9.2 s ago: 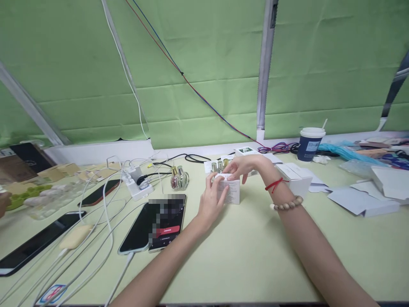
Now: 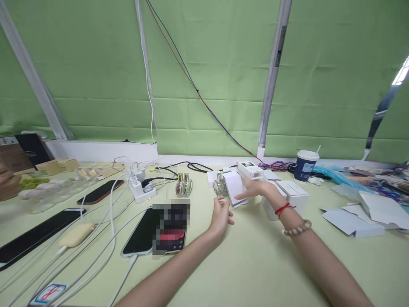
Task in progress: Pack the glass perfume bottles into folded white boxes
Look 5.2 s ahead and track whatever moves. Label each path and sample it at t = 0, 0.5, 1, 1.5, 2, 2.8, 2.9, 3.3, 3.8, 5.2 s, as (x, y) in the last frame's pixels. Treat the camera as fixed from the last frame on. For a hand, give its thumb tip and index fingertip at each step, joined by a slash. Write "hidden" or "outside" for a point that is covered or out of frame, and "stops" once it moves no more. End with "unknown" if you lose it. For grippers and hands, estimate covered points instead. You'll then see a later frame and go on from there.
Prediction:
plain white cardboard insert: (235, 188) (234, 190) (236, 194) (236, 212) (240, 217) (244, 221) (244, 223) (244, 222) (245, 226) (244, 228)

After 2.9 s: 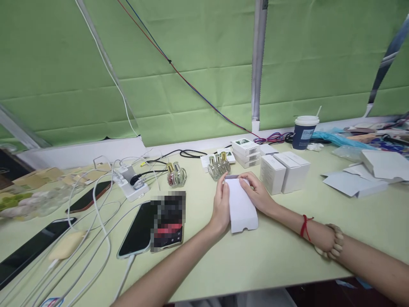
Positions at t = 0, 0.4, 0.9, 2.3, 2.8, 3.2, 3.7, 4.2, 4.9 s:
plain white cardboard insert: (241, 205) (241, 204) (242, 208) (241, 210) (242, 207) (243, 209) (243, 208) (243, 210) (232, 197)
left hand: (227, 182)/(227, 174) (229, 183)/(229, 174) (231, 186)/(231, 182) (224, 181)/(230, 187) (220, 181)/(231, 181) (232, 186)/(230, 181) (231, 187)/(229, 182) (229, 185)/(230, 186) (211, 185)/(212, 188)
right hand: (241, 179)/(238, 182) (243, 178)/(239, 182) (242, 181)/(235, 178) (238, 190)/(234, 182) (238, 187)/(235, 182) (243, 183)/(238, 183) (242, 184)/(240, 181) (239, 187)/(235, 181) (233, 209)/(232, 175)

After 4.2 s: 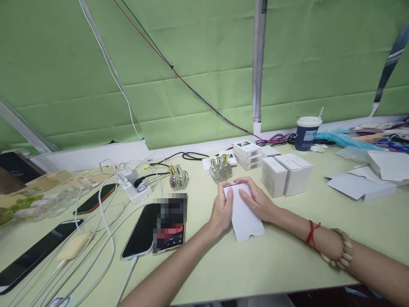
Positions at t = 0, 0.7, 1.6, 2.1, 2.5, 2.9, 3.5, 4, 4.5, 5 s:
plain white cardboard insert: (244, 213) (233, 199) (246, 196) (244, 196) (241, 196) (242, 201) (237, 196) (244, 191) (244, 191) (246, 187)
left hand: (230, 188)/(231, 188) (212, 188)/(213, 191) (229, 185)/(230, 190) (226, 183)/(231, 188) (222, 184)/(227, 190) (231, 185)/(236, 184) (226, 184)/(239, 191) (240, 190)/(239, 178) (243, 190)/(239, 180) (245, 197)/(231, 174)
right hand: (240, 190)/(236, 184) (234, 211)/(233, 178) (235, 209)/(242, 177) (236, 210)/(241, 177) (236, 211)/(241, 178) (237, 218)/(241, 178) (234, 211)/(238, 175) (241, 190)/(243, 170) (240, 190)/(240, 175) (239, 187)/(241, 181)

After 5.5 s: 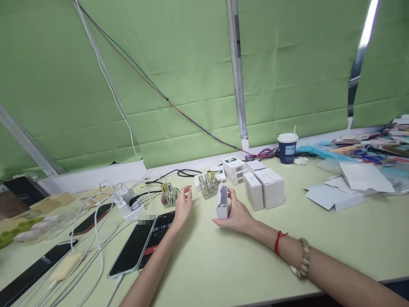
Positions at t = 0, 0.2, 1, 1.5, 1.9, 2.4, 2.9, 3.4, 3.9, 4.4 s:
plain white cardboard insert: (222, 203) (220, 205) (225, 199) (223, 199) (222, 199) (222, 200) (233, 192) (237, 205) (234, 210) (242, 198)
white perfume box with pink picture: (197, 181) (197, 181) (189, 189) (187, 186) (187, 183) (185, 168) (210, 187) (210, 204) (202, 192) (213, 199)
left hand: (191, 191)/(192, 188) (194, 191)/(196, 185) (196, 201)/(193, 194) (198, 192)/(199, 182) (196, 186)/(196, 180) (184, 174)/(175, 169) (195, 190)/(197, 192) (208, 195)/(216, 194) (202, 196)/(192, 188) (213, 209)/(216, 200)
right hand: (215, 221)/(224, 191) (214, 225)/(221, 193) (219, 216)/(225, 187) (217, 216)/(223, 188) (216, 215)/(223, 188) (217, 214)/(222, 187) (223, 203)/(228, 188) (226, 222)/(219, 201) (224, 226)/(215, 210) (230, 210)/(224, 201)

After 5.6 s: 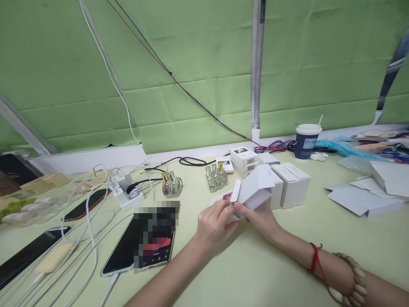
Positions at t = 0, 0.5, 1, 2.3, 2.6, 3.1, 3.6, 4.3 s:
plain white cardboard insert: (257, 188) (256, 189) (257, 189) (235, 186) (231, 183) (225, 185) (218, 185) (209, 185)
white perfume box with pink picture: (229, 203) (230, 203) (230, 203) (227, 211) (234, 219) (231, 215) (224, 217) (213, 221)
left hand: (231, 215)/(236, 211) (233, 213)/(233, 210) (233, 215)/(234, 211) (226, 205)/(216, 188) (220, 200)/(214, 184) (215, 196)/(219, 195) unknown
right hand: (234, 202)/(235, 195) (232, 204)/(237, 209) (232, 205)/(231, 200) (236, 200)/(247, 178) (240, 195)/(239, 180) (232, 207)/(232, 191) (239, 208)/(240, 185) (226, 254)/(228, 189)

